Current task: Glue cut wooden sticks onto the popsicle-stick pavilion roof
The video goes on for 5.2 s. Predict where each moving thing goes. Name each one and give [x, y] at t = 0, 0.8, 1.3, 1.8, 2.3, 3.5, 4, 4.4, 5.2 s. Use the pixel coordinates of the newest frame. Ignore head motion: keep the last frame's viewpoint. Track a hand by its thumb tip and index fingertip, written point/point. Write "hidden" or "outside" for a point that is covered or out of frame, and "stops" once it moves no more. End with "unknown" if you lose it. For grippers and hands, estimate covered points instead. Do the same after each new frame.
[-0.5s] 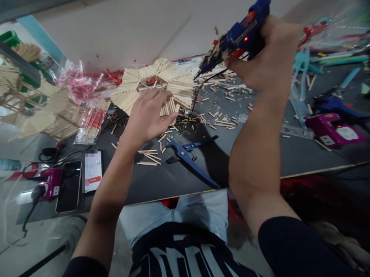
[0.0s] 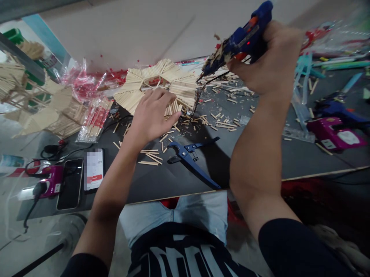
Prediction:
blue hot glue gun with orange trigger: [242, 42] [242, 44] [231, 82] [225, 91] [222, 95] [218, 105] [217, 106] [214, 106] [214, 106]
left hand: [186, 112]/[177, 102] [174, 112]/[170, 103] [149, 117]/[146, 120] [195, 263]/[217, 235] [169, 212]/[182, 200] [130, 137]/[121, 136] [120, 134]/[117, 137] [140, 123]/[136, 129] [196, 109]/[194, 122]
right hand: [230, 67]/[239, 52] [230, 68]/[238, 52] [225, 96]/[232, 87] [219, 105]/[228, 98] [219, 108]/[230, 102] [218, 105]/[222, 103] [220, 102]/[222, 101] [203, 89]/[202, 87] [178, 97]/[181, 98]

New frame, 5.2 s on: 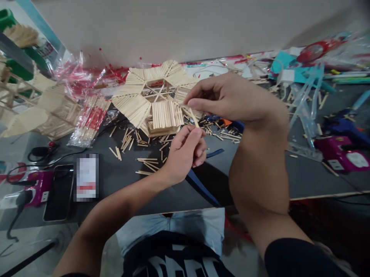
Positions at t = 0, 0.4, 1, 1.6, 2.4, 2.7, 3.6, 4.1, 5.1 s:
short wooden stick: [194, 117] [187, 115] [185, 116] stops
left hand: [207, 126]/[203, 138] [196, 118]/[195, 133] [189, 124]/[193, 133] [186, 129]/[190, 135] stops

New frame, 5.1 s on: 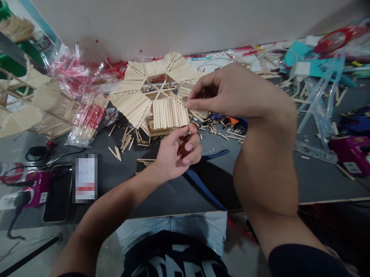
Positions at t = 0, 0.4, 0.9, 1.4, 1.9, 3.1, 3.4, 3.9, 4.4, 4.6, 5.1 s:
blue-handled cutter: [193, 172] [193, 172] [193, 172] [193, 172] [193, 172] [193, 172] [193, 172] [193, 172] [190, 182] [189, 178] [183, 177]
short wooden stick: [187, 116] [213, 135] [179, 155] [169, 149] [168, 150] [166, 146] [158, 143] [165, 143] [172, 146] [169, 142] [172, 146]
left hand: [189, 129]/[192, 134] [213, 148]/[206, 157] [170, 160]/[169, 164] [165, 152]/[164, 154] [165, 151]/[164, 153] [171, 153]/[168, 148] [161, 145]/[160, 144] [163, 146]/[167, 146] [168, 150]/[167, 146] [166, 148]/[164, 145] [168, 150]/[165, 151]
right hand: [185, 108]/[188, 108] [230, 104]/[220, 102] [187, 163]/[185, 160] [168, 149]/[173, 157] [167, 149]/[172, 156] [169, 153]/[175, 162] [168, 155]/[177, 161] [202, 196]/[206, 155] [212, 185]/[204, 166] [208, 179]/[205, 168] [191, 175]/[193, 172]

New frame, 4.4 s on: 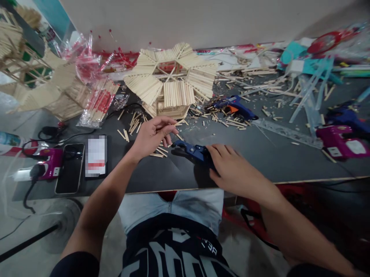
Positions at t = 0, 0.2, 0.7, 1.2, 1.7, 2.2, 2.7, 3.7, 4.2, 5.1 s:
blue-handled cutter: [194, 152] [193, 148] [192, 132] [183, 133] [184, 132] [183, 132] [184, 133] [181, 132] stops
short wooden stick: [178, 124] [176, 121] [178, 125] [174, 127] [176, 127] [175, 127] [177, 127] [171, 127] stops
left hand: [175, 127]/[174, 125] [173, 125]/[171, 124] [174, 129]/[172, 130] [173, 130]/[171, 131] [175, 130]/[173, 132] [174, 130]/[175, 130] [174, 129]/[178, 130] [170, 129]/[168, 128] [170, 128]/[166, 128] [165, 132]/[165, 132]
right hand: [211, 166]/[205, 150] [208, 160]/[206, 151] [194, 150]/[195, 151] [185, 150]/[185, 148] [186, 150]/[187, 148] [186, 150]/[187, 150] [188, 151]/[188, 151] [183, 148]/[191, 157] [182, 149]/[187, 154] [177, 148]/[187, 154]

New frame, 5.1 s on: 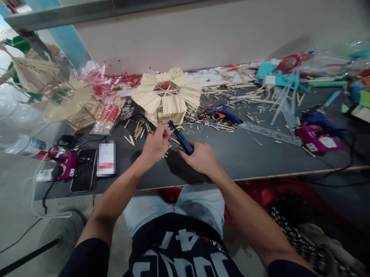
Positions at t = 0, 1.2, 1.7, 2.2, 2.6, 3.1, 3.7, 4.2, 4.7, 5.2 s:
blue hot glue gun with orange trigger: [221, 112] [221, 112] [221, 112] [218, 111] [221, 108] [234, 89] [230, 90] stops
blue-handled cutter: [179, 136] [196, 143] [197, 146] stops
short wooden stick: [171, 130] [177, 124] [181, 131] [184, 141] [179, 137] [157, 83] [160, 88] hidden hidden hidden
left hand: [166, 135]/[166, 135] [162, 133]/[176, 124] [173, 140]/[182, 130] [178, 142]/[184, 139] [177, 133]/[180, 122] [165, 87]/[158, 71] [163, 97]/[164, 87] [168, 102]/[171, 106] [166, 104]/[171, 99] [169, 108]/[168, 104]
right hand: [177, 149]/[186, 155] [196, 152]/[212, 141] [208, 130]/[221, 129] [210, 113]/[229, 120] [219, 112]/[227, 116] [227, 99]/[237, 96] [223, 100]/[235, 97] stops

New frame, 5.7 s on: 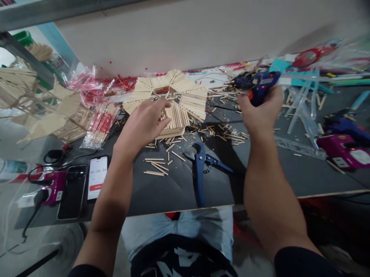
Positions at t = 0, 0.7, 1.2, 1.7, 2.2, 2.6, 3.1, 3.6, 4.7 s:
blue hot glue gun with orange trigger: [258, 83] [229, 74] [211, 88] [212, 87] [214, 85] [215, 81] [216, 79] [217, 77] [231, 66]
left hand: [166, 119]/[171, 110] [179, 116]/[182, 103] [177, 116]/[177, 109] [176, 116]/[177, 108] [177, 116]/[178, 109] [177, 116]/[178, 109] [177, 117]/[178, 109] [178, 117]/[179, 109] [190, 120]/[192, 109]
right hand: [238, 99]/[253, 92] [223, 94]/[236, 83] [219, 100]/[231, 93] [220, 100]/[229, 94] [220, 99]/[228, 93] [220, 98]/[232, 90] [222, 96]/[232, 88] [221, 95]/[230, 86] [229, 86]/[233, 77]

